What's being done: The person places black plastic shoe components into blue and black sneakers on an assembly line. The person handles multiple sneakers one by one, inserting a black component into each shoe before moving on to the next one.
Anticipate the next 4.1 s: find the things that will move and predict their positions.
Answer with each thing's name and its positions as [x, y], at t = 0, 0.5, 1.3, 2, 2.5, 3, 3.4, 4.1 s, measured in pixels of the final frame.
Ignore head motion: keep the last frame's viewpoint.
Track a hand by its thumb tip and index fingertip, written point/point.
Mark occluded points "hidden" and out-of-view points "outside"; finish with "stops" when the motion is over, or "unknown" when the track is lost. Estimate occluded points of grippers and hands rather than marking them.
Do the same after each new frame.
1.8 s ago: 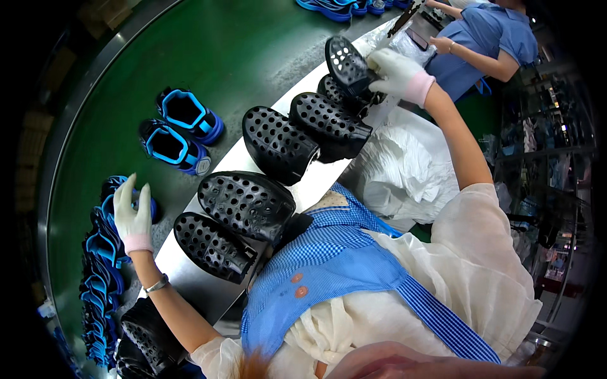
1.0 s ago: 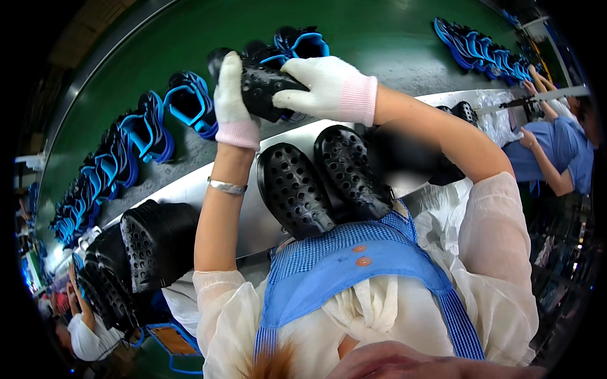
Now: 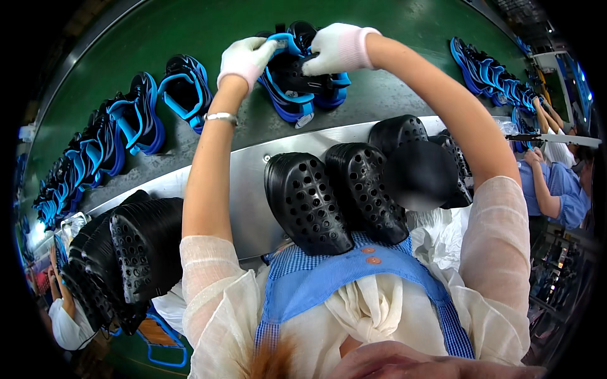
blue and black sneaker: [285, 85] [276, 76] [270, 77] [274, 75] [256, 68] [267, 69] [255, 66] [255, 66]
blue and black sneaker: [327, 83] [327, 83] [327, 83] [327, 83] [327, 83] [327, 83] [327, 83] [304, 58]
black perforated plastic shoe insert: hidden hidden hidden hidden [474, 142] [492, 122] [356, 95] [340, 77]
left hand: [273, 45]/[265, 49] [282, 94]/[273, 90] [306, 116]/[294, 114] [288, 104]/[271, 105] [270, 99]/[255, 94] [275, 93]/[261, 65] [338, 76]/[350, 59] [323, 102]/[313, 84]
right hand: [308, 68]/[329, 64] [295, 79]/[287, 74] [291, 81]/[285, 76] [482, 117]/[479, 112] [472, 158]/[483, 150] [492, 141]/[502, 131] [396, 118]/[398, 82] [362, 82]/[377, 77]

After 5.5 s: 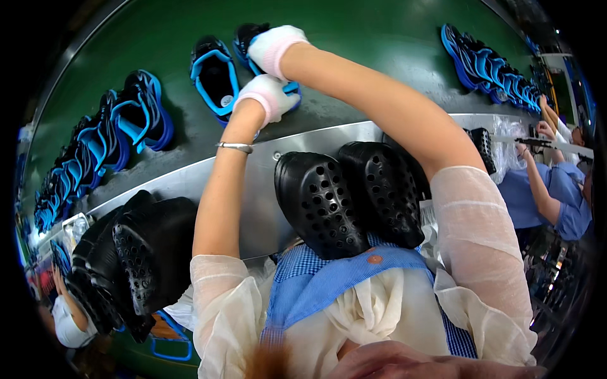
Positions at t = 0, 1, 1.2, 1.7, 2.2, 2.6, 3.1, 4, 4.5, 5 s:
blue and black sneaker: [264, 62] [263, 66] [260, 67] [260, 66] [257, 67] [246, 67] [268, 69] [241, 65] stops
blue and black sneaker: [462, 59] [460, 57] [452, 58] [392, 43] [342, 61] [342, 61] [342, 61] [342, 61] [342, 61] [312, 40]
blue and black sneaker: hidden [482, 75] [475, 73] [429, 57] [371, 57] stops
black perforated plastic shoe insert: hidden [476, 147] [476, 147] [476, 147] [476, 147] [476, 147] [462, 139] [486, 117] [334, 70] [348, 58]
left hand: [300, 95]/[284, 97] [278, 99]/[261, 103] [275, 101]/[258, 104] [283, 95]/[270, 98] [283, 92]/[270, 91] [268, 89]/[255, 69] [281, 72]/[274, 45] [350, 75]/[345, 55] [337, 32]/[353, 37] [341, 77]/[328, 65]
right hand: [278, 66]/[271, 60] [475, 63]/[478, 67] [469, 67]/[473, 68] [412, 52]/[413, 52] [412, 77]/[409, 72] [485, 174]/[486, 160] [472, 169]/[473, 154] [498, 149]/[502, 134] [380, 110]/[377, 77] [379, 75]/[387, 69]

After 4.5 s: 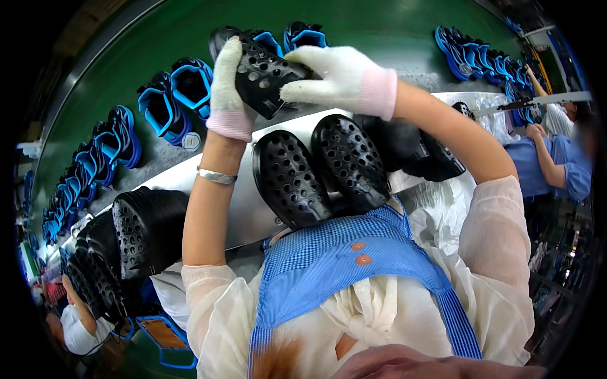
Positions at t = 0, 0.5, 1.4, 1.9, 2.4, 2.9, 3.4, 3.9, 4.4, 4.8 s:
blue and black sneaker: [266, 42] [251, 54] [251, 59] [250, 60] [256, 65] [240, 69] [171, 108] stops
blue and black sneaker: [304, 36] [304, 36] [304, 36] [304, 36] [304, 36] [304, 36] [304, 36] [304, 36] [304, 36] [231, 74]
black perforated plastic shoe insert: [258, 73] [285, 61] hidden hidden hidden hidden hidden hidden hidden hidden
black perforated plastic shoe insert: [462, 114] [462, 114] [462, 114] [462, 114] [462, 114] [471, 125] [482, 89] [238, 69] [218, 73] [261, 72]
left hand: [234, 40]/[258, 39] [274, 79]/[268, 72] [292, 89]/[283, 91] [286, 92]/[277, 97] [279, 87]/[263, 93] [263, 92]/[248, 87] [263, 80]/[243, 56] [235, 85]/[254, 66] [211, 74]/[230, 68] [235, 113]/[227, 104]
right hand: [288, 92]/[291, 67] [305, 67]/[317, 60] [265, 65]/[262, 61] [259, 64]/[258, 60] [481, 93]/[479, 90] [476, 144]/[483, 135] [486, 112]/[494, 96] [305, 62]/[281, 35] [238, 85]/[254, 71] [272, 71]/[299, 70]

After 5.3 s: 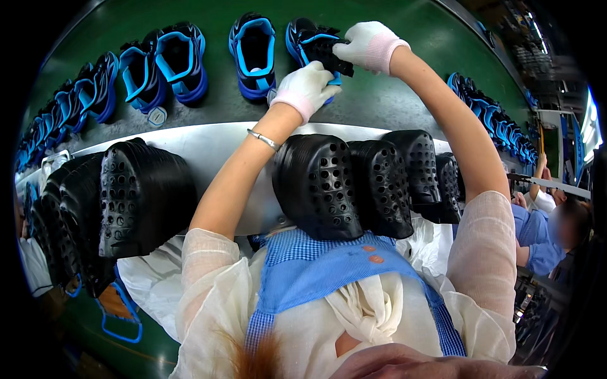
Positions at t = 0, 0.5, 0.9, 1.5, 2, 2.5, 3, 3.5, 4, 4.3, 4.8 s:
blue and black sneaker: [312, 55] [306, 53] [302, 53] [304, 60] [300, 63] [298, 64] [294, 63] [293, 60] [301, 60] [308, 64] [288, 53]
blue and black sneaker: hidden [457, 102] [457, 102] [457, 102] [452, 102] [441, 94] [381, 59] [365, 80] stops
blue and black sneaker: hidden hidden hidden [486, 114] [476, 114] [461, 116] [425, 80] [405, 65] stops
black perforated plastic shoe insert: [469, 183] [469, 183] [469, 183] [469, 183] [469, 183] [469, 183] [465, 180] [460, 177] [455, 174] [453, 172] [476, 142]
left hand: [338, 88]/[326, 84] [337, 98]/[324, 91] [333, 98]/[320, 94] [327, 93]/[311, 92] [316, 95]/[299, 94] [312, 96]/[296, 94] [315, 94]/[297, 90] [306, 88]/[291, 83] [297, 76]/[294, 51] [305, 71]/[304, 50] [384, 81]/[378, 68]
right hand: [341, 50]/[360, 60] [318, 66]/[325, 65] [322, 66]/[316, 57] [350, 57]/[351, 58] [469, 112]/[475, 111] [450, 100]/[453, 101] [399, 64]/[402, 67] [454, 132]/[450, 129] [458, 202]/[462, 189] [454, 197]/[456, 186] [483, 173]/[489, 157]

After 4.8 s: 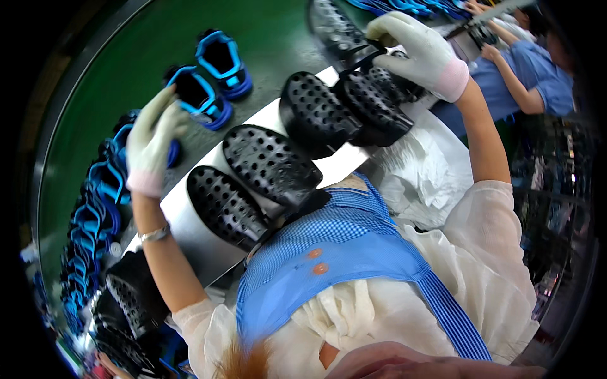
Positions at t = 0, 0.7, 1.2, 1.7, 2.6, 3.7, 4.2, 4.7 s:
blue and black sneaker: [198, 97] [198, 97] [198, 97] [198, 97] [170, 105] [172, 112] [176, 113] [162, 118]
black perforated plastic shoe insert: [340, 33] [174, 113] [211, 102] [186, 107] hidden hidden hidden hidden
black perforated plastic shoe insert: [401, 65] [401, 65] [401, 65] [401, 65] [401, 65] [401, 65] [409, 66] [415, 67]
left hand: [171, 108]/[172, 93] [140, 114]/[146, 105] [184, 115]/[193, 108] [145, 110]/[158, 101] [210, 116]/[203, 113] [214, 124]/[205, 122] [204, 122]/[196, 135] [184, 124]/[177, 134]
right hand: [377, 59]/[368, 35] [179, 128]/[197, 96] [200, 102]/[217, 83] [185, 124]/[191, 103] [190, 101]/[187, 96] [189, 109]/[184, 106] [259, 45]/[259, 42] [418, 84]/[425, 71]

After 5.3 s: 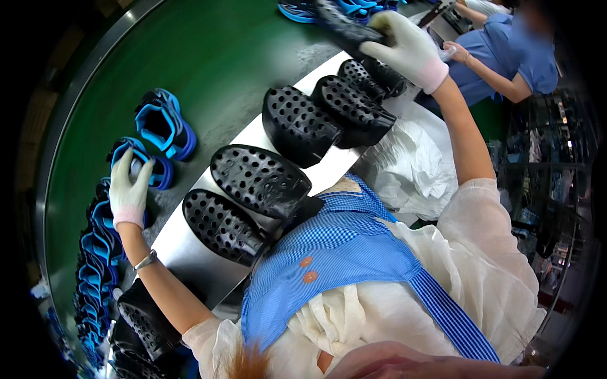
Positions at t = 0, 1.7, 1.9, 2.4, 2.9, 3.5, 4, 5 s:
blue and black sneaker: [140, 163] [125, 175] stops
blue and black sneaker: hidden [306, 15] [306, 15] [306, 15] [306, 15] [295, 25] [218, 74] [221, 76]
blue and black sneaker: hidden [322, 2] [322, 2] [322, 2] [322, 11] [323, 21] [257, 64] [255, 65]
black perforated plastic shoe insert: [360, 79] [360, 79] [360, 79] [360, 79] [360, 79] [360, 79] [367, 74] [378, 67]
left hand: [148, 166]/[133, 152] [197, 131]/[191, 131] [200, 134]/[198, 146] [199, 134]/[192, 137] [193, 140]/[188, 152] [191, 142]/[185, 157] [189, 142]/[185, 154] [170, 144]/[156, 135]
right hand: [365, 49]/[372, 26] [171, 122]/[178, 114] [176, 124]/[174, 120] [164, 129]/[161, 125] [268, 9]/[277, 5] [307, 18]/[314, 15] [243, 60]/[249, 57] [402, 88]/[395, 76]

